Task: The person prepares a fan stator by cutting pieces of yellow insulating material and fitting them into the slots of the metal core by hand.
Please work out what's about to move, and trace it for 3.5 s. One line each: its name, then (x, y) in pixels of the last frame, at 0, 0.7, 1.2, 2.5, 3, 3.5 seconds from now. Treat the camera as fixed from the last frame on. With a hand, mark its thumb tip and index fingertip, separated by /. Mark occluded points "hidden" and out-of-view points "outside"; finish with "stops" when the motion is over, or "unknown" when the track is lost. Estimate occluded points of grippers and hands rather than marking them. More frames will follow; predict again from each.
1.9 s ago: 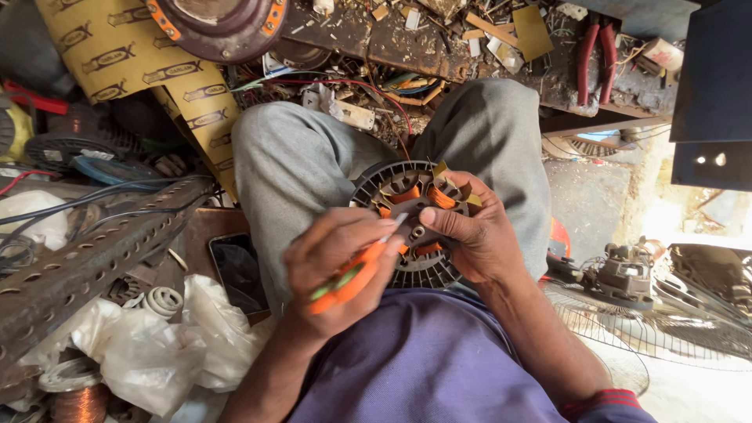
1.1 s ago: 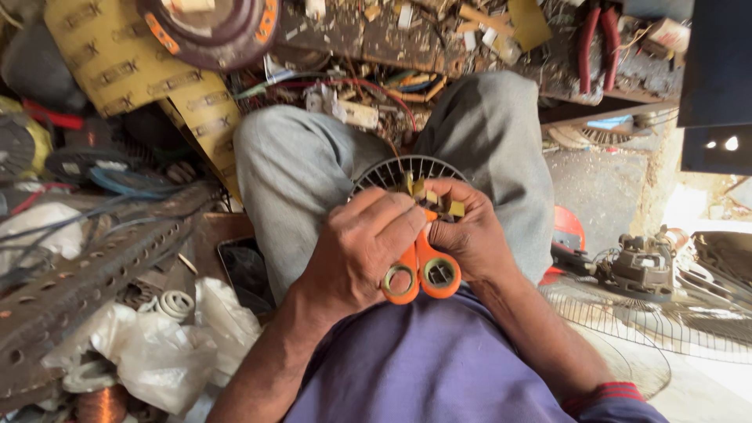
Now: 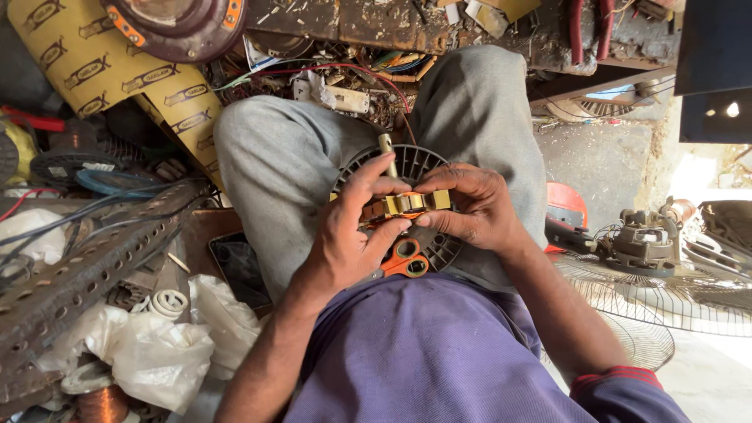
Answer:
fan stator with shaft and copper coils: (401, 206) (402, 199) (403, 192) (404, 237) (403, 245) (411, 240)
left hand: (407, 220)/(387, 156) (391, 207)/(363, 160) (395, 175)/(392, 163) (389, 255)/(371, 206) (390, 269)/(398, 244) (404, 255)/(393, 199)
right hand: (422, 223)/(420, 192) (429, 177)/(414, 167) (422, 144)/(409, 168) (436, 256)/(422, 218) (420, 295)/(417, 259) (439, 249)/(431, 212)

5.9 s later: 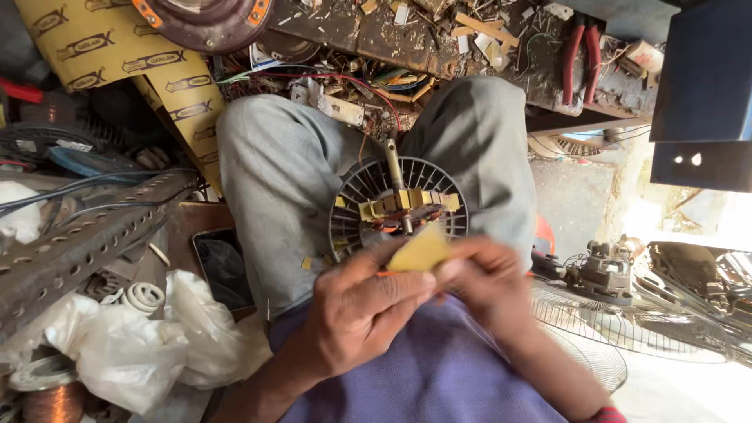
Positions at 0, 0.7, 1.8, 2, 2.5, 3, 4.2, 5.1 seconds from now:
orange-handled scissors: (388, 274) (395, 292) (380, 300) (379, 298) (387, 293) (397, 291) (392, 303) (394, 287)
square yellow insulation sheet: (419, 251) (307, 257) (330, 251) (329, 249) (355, 259) (384, 261) (379, 279) (329, 242)
left hand: (402, 289)/(405, 279) (307, 249)/(293, 235) (341, 256)/(325, 227) (341, 255)/(326, 229) (358, 264)/(346, 239) (376, 270)/(369, 241) (376, 252)/(381, 237) (346, 236)/(334, 201)
right hand: (456, 256)/(452, 244) (420, 301)/(394, 277) (398, 332)/(373, 277) (400, 329)/(376, 276) (400, 327)/(382, 267) (403, 321)/(389, 261) (398, 320)/(387, 254) (405, 320)/(382, 260)

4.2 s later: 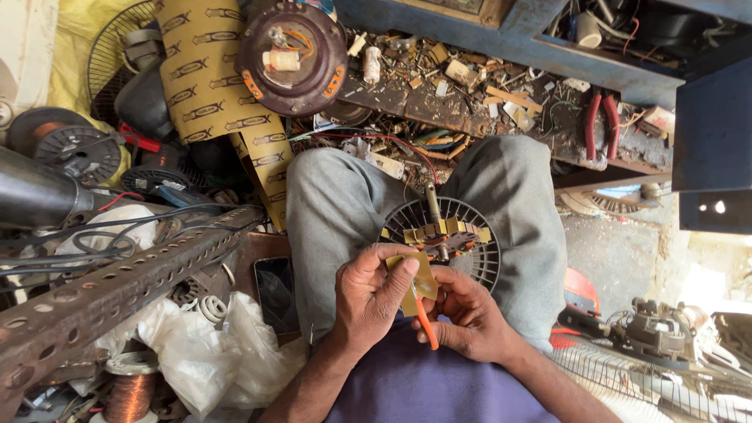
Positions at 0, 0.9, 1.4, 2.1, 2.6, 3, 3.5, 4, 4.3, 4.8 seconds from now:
orange-handled scissors: (423, 317) (426, 304) (421, 311) (422, 309) (434, 304) (441, 308) (437, 307) (432, 299) (445, 306) (445, 306)
square yellow insulation sheet: (414, 280) (381, 245) (384, 245) (391, 246) (416, 261) (422, 274) (416, 273) hidden hidden hidden
left hand: (411, 265)/(416, 254) (385, 250)/(378, 217) (392, 254)/(385, 217) (398, 255)/(391, 219) (417, 268)/(417, 234) (429, 285)/(432, 250) (428, 290)/(427, 248) (385, 239)/(382, 234) (390, 268)/(386, 266) (378, 262)/(377, 255)
right hand: (428, 335)/(420, 273) (434, 337)/(415, 279) (429, 345)/(409, 288) (430, 335)/(414, 287) (437, 330)/(429, 267) (442, 328)/(437, 260) (439, 324)/(431, 271) (452, 319)/(444, 300) (459, 326)/(450, 301) (646, 103)/(656, 77)

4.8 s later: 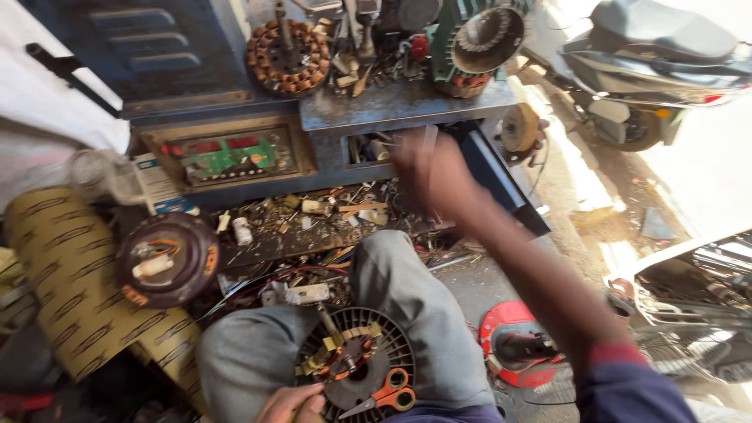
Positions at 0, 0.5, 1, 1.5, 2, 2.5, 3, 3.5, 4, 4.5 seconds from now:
fan stator with shaft and copper coils: (342, 350) (342, 350) (342, 350) (342, 350) (342, 350) (342, 350) (328, 338) (332, 332) (329, 352) (317, 347)
narrow yellow insulation strip: hidden hidden (354, 386) (360, 385) (354, 347) (351, 333) (357, 328) hidden hidden hidden
left hand: (314, 397)/(312, 390) (352, 404)/(336, 386) (338, 397)/(334, 387) (354, 397)/(338, 373) (349, 357)/(343, 346) (361, 342)/(345, 322) (351, 332)/(343, 311) (342, 324)/(309, 288) (340, 351)/(301, 315) (304, 346)/(281, 310)
right hand: (395, 178)/(389, 162) (360, 421)/(353, 391) (374, 394)/(364, 388) (386, 379)/(376, 375) (372, 358)/(368, 345) (370, 348)/(366, 336) (369, 354)/(363, 322) (362, 332)/(358, 298) (352, 351)/(340, 321) (347, 351)/(338, 317)

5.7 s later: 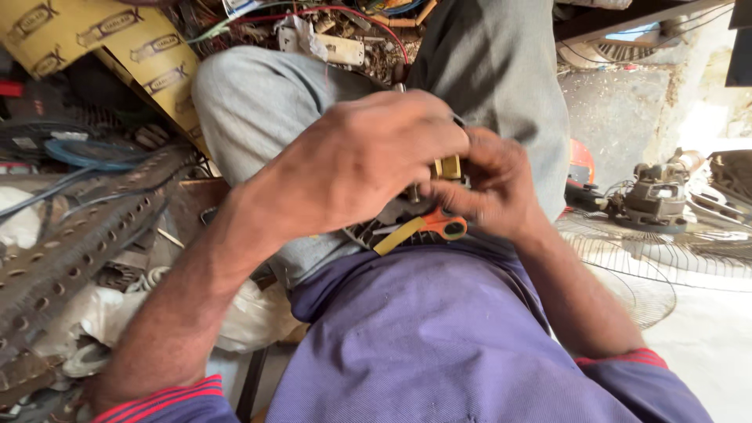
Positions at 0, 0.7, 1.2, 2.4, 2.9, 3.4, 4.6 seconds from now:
fan stator with shaft and copper coils: (428, 170) (412, 222) (411, 203) (455, 159) (421, 173) (399, 179) (412, 166)
left hand: (424, 172)/(442, 143) (402, 234)/(386, 198) (403, 215)/(397, 170) (444, 164)/(425, 160) (458, 220)/(443, 194) (413, 188)/(386, 109) (423, 180)/(416, 147)
right hand: (427, 195)/(430, 168) (426, 237)/(431, 208) (431, 219)/(430, 185) (435, 187)/(432, 156) (435, 186)/(426, 156) (432, 191)/(433, 162) (441, 181)/(441, 146)

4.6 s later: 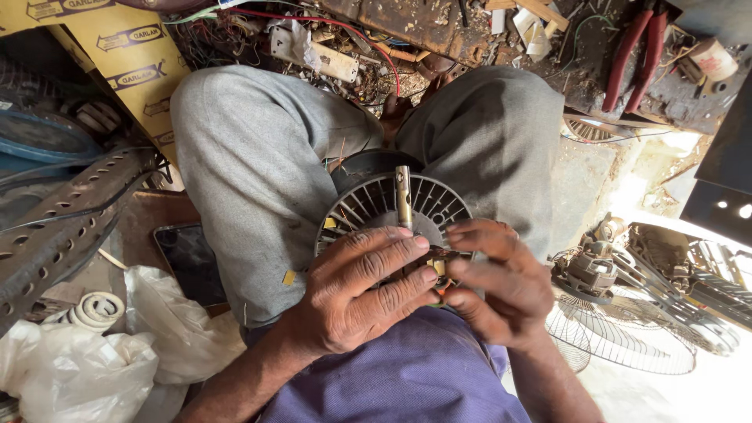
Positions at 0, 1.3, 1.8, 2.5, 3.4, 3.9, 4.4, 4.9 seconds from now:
narrow yellow insulation strip: (377, 294) (377, 294) (377, 294) (377, 294) (377, 294) (390, 292) (405, 289) (403, 269)
left hand: (433, 298)/(437, 272) (426, 289)/(433, 271) (427, 292)/(446, 278) (430, 288)/(432, 269) (362, 268)/(364, 243) (399, 307)/(393, 293) (395, 303)/(393, 288) (405, 303)/(401, 296)
right hand: (449, 297)/(456, 263) (435, 300)/(443, 264) (437, 289)/(447, 258) (436, 292)/(442, 269) (440, 276)/(439, 246) (455, 271)/(460, 243) (437, 307)/(434, 296) (440, 300)/(448, 283)

